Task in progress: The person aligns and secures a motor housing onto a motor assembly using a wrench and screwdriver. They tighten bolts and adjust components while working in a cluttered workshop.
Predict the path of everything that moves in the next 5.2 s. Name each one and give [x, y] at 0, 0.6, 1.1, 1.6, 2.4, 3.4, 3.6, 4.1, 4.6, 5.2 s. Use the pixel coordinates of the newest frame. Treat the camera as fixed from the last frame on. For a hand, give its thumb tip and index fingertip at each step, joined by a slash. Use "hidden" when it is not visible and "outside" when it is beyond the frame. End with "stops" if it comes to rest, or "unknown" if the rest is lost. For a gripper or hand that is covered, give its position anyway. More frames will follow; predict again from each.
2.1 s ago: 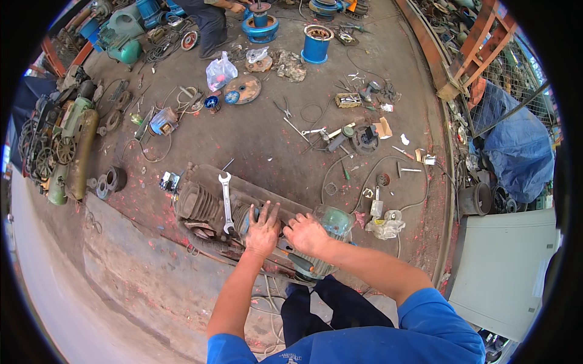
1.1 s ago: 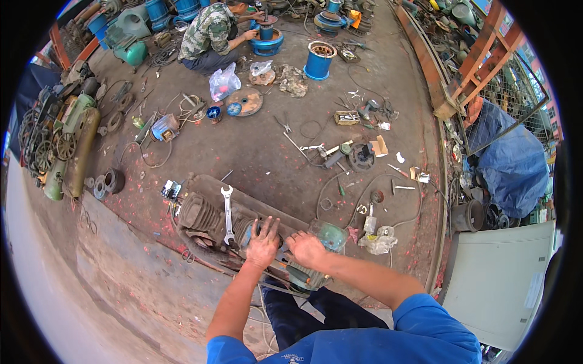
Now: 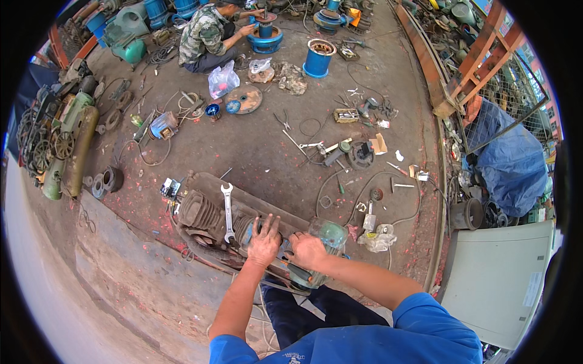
right hand: [289, 246]/[293, 240] [289, 243]/[299, 238] [286, 247]/[294, 242] [294, 234]/[301, 236] [287, 237]/[295, 238] [284, 240]/[293, 236] [293, 232]/[299, 235] [285, 237]/[286, 247] [287, 242]/[292, 239] [289, 243]/[295, 244]

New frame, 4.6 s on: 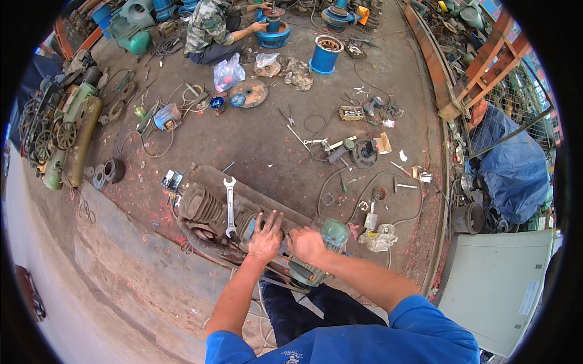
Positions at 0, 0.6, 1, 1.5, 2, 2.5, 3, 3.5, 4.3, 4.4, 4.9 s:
right hand: [288, 239]/[293, 235] [290, 239]/[297, 241] [286, 244]/[294, 238] [291, 238]/[299, 234] [290, 244]/[294, 234] [291, 231]/[297, 233] [287, 234]/[286, 246] [287, 238]/[294, 238] [286, 244]/[294, 240] [292, 249]/[295, 239] [294, 231]/[299, 237]

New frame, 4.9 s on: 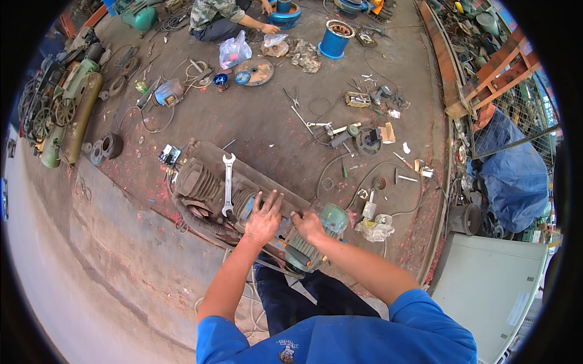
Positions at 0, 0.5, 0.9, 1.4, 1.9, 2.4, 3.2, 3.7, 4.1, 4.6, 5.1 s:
right hand: [291, 214]/[296, 221] [287, 216]/[286, 228] [286, 227]/[292, 222] [288, 225]/[297, 217] [286, 226]/[292, 220] [291, 210]/[294, 218] [286, 221]/[290, 225] [287, 215]/[292, 217] [289, 220]/[298, 214] [285, 224]/[293, 220] [290, 211]/[291, 220]

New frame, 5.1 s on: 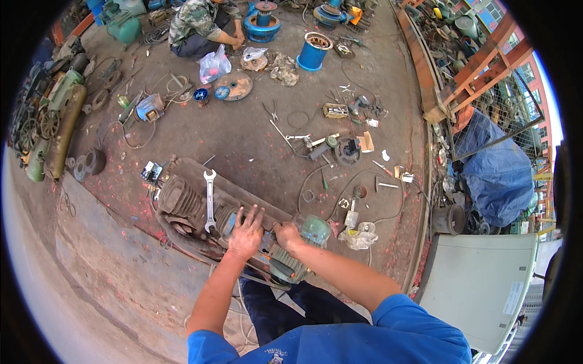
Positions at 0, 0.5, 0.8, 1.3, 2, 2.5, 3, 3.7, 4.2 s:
small dark metal fitting: [275, 225] [273, 230] [274, 232] [269, 231] [263, 229] [265, 228] [264, 230] [272, 232] hidden
left hand: [261, 230]/[260, 224] [260, 232]/[258, 227] [260, 230]/[258, 225] [249, 239]/[246, 217] [244, 246]/[233, 219] [245, 243]/[236, 218] [246, 280]/[237, 259] [257, 293]/[247, 284] [235, 294]/[243, 288]
right hand: [273, 225]/[274, 234] [271, 238]/[278, 237] [269, 241]/[276, 235] [271, 243]/[275, 238] [274, 239]/[275, 231] [271, 236]/[269, 231] [266, 235]/[274, 234] [274, 238]/[279, 233] [259, 297]/[258, 285]

